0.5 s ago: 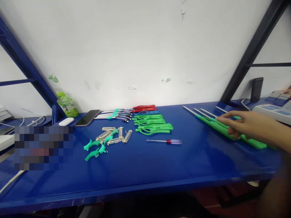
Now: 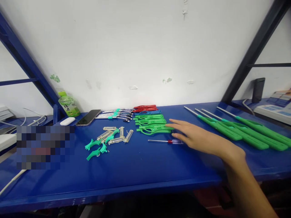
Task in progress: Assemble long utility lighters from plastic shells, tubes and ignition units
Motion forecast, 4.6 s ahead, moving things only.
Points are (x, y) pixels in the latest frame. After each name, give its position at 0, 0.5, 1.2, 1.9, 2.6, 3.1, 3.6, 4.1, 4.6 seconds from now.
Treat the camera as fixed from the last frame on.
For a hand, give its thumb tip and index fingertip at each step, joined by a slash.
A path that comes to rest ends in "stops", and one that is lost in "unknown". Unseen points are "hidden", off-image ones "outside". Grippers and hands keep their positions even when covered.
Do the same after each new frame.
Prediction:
green plastic half shell: (156, 129) (157, 127) (157, 129) (155, 167) (157, 165) (158, 165) (154, 162) stops
metal tube with teal collar and wires: hidden hidden (115, 114) (102, 111) (128, 164) (131, 166) (137, 174) (140, 176) (137, 173)
right hand: (173, 134)/(165, 127) (170, 135)/(169, 131) (170, 128)/(168, 128) (174, 168)/(172, 169) (177, 171)/(177, 172) (181, 168)/(178, 161) (159, 172)/(157, 170) (162, 176)/(160, 175) (170, 174)/(156, 172)

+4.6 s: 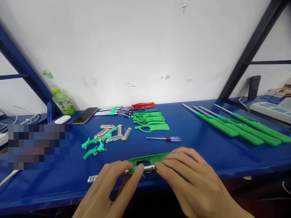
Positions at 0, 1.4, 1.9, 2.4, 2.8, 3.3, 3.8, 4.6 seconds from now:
green plastic half shell: (152, 159) (146, 166) (146, 167) (147, 162) stops
metal tube with teal collar and wires: (135, 171) (122, 164) (122, 166) (122, 166) (122, 165) (121, 166) (118, 167) (118, 167)
left hand: (136, 207)/(142, 168) (117, 169)/(127, 157) (117, 169)/(129, 160) (114, 169)/(130, 161) (115, 169)/(130, 162) (115, 169)/(130, 161) (107, 172)/(130, 162) (107, 172)/(132, 161)
right hand: (169, 171)/(155, 169) (152, 161)/(136, 163) (146, 163)/(136, 163) (138, 171)/(133, 166) (138, 172)/(135, 166) (139, 172)/(133, 165) (140, 171)/(133, 166) (140, 172)/(133, 169)

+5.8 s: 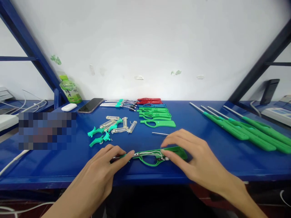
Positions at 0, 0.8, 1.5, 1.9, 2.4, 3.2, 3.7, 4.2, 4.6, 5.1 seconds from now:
teal plastic trigger: (97, 141) (97, 141) (97, 141) (98, 140) (103, 143) (156, 158) stops
left hand: (106, 164)/(136, 154) (107, 163)/(136, 153) (117, 157)/(129, 144) (93, 141)/(93, 139) (95, 148)/(98, 143) (143, 155)/(153, 156) (142, 156)/(154, 156) (146, 156)/(154, 157) (145, 155)/(153, 157) (140, 155)/(153, 153)
right hand: (163, 153)/(161, 151) (167, 151)/(165, 152) (166, 157)/(164, 158) (168, 157)/(165, 157) (167, 157)/(164, 157) (166, 157)/(165, 158) (167, 158)/(166, 159) stops

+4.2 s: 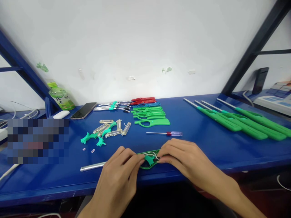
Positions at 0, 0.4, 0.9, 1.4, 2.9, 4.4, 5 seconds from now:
left hand: (139, 158)/(148, 158) (138, 157)/(146, 158) (134, 157)/(146, 154) (133, 155)/(145, 153) (134, 155)/(144, 155) (139, 157)/(147, 153) (135, 160)/(148, 155)
right hand: (160, 159)/(159, 160) (160, 158)/(160, 159) (160, 160)/(159, 160) (160, 160)/(157, 159) (154, 154)/(154, 154) (165, 156)/(158, 156) (164, 162)/(157, 154)

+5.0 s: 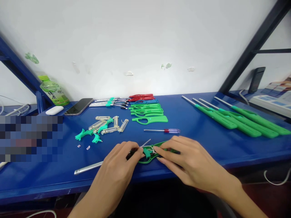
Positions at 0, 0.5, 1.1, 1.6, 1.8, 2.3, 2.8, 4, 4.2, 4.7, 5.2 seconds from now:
metal tube with teal collar and wires: (117, 158) (116, 159) (116, 158) (117, 158) (117, 157) (119, 155) (120, 154) stops
left hand: (132, 157)/(145, 152) (138, 160)/(147, 149) (138, 157)/(145, 142) (138, 157)/(145, 142) (137, 157)/(145, 143) (137, 157)/(144, 145) (127, 151)/(133, 148) (126, 153)/(139, 150) (128, 153)/(139, 151) (130, 149)/(136, 158) (127, 152)/(137, 154)
right hand: (161, 159)/(154, 152) (162, 157)/(154, 144) (161, 161)/(149, 149) (163, 160)/(150, 152) (164, 161)/(150, 152) (163, 159)/(153, 155) (163, 159)/(153, 155) (165, 159)/(153, 155) stops

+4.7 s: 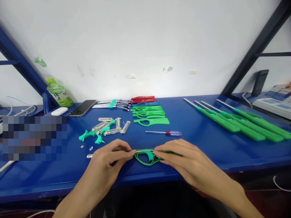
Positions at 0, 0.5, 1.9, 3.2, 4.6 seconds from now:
clear fuel tank: (126, 127) (126, 127) (126, 130) (179, 139) (166, 153)
small white clip: (91, 148) (91, 148) (90, 147) (148, 140) (154, 149)
left hand: (132, 150)/(137, 160) (129, 153)/(139, 155) (89, 146)/(89, 148) (149, 137)/(146, 141) (155, 146)/(148, 148)
right hand: (166, 161)/(154, 157) (165, 161)/(154, 155) (131, 135)/(129, 129) (172, 143)/(164, 140) (167, 154)/(157, 147)

